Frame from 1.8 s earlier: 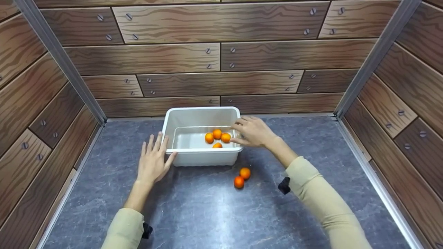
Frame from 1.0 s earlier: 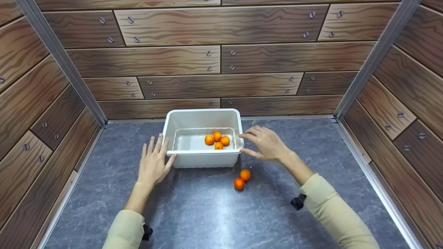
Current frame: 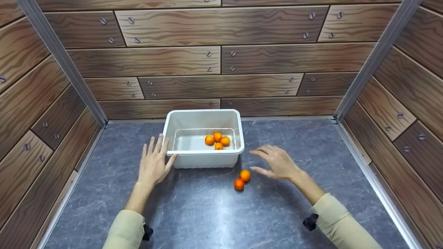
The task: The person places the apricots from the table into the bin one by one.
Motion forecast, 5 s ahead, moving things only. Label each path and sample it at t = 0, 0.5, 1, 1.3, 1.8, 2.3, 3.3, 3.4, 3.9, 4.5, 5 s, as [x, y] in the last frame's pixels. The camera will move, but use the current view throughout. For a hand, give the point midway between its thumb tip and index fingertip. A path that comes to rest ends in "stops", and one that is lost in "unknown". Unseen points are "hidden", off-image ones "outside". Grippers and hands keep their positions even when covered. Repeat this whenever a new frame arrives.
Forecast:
orange apricot: [245, 176] [245, 176] [245, 176] [245, 176] [245, 175] [247, 175] [248, 167] [249, 166] [248, 157] [239, 147] [233, 140]
right hand: [256, 163] [253, 175] [251, 179] [250, 178] [250, 177] [252, 177] [254, 169] [254, 168] [254, 159] [245, 150] [239, 144]

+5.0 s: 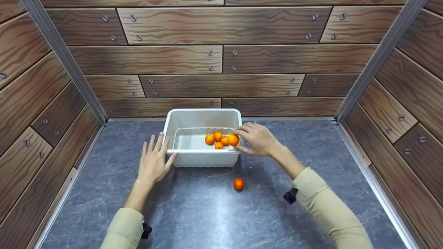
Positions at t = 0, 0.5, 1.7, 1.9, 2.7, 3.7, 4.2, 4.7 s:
orange apricot: [233, 140] [227, 139] [228, 148] [228, 148] hidden hidden hidden hidden
right hand: [239, 143] [234, 142] [232, 143] [234, 143] [243, 154] [244, 180] [242, 187] [242, 186]

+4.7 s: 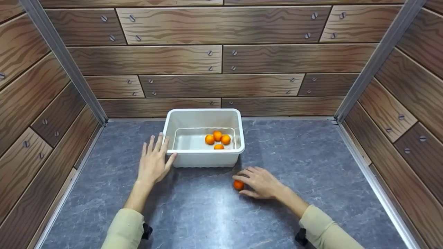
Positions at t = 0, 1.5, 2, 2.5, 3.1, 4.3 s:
reddish-orange apricot: [239, 184] [237, 181] [234, 173] [229, 165] [225, 151] [223, 135]
right hand: [242, 186] [241, 183] [239, 176] [233, 167] [229, 154] [227, 140]

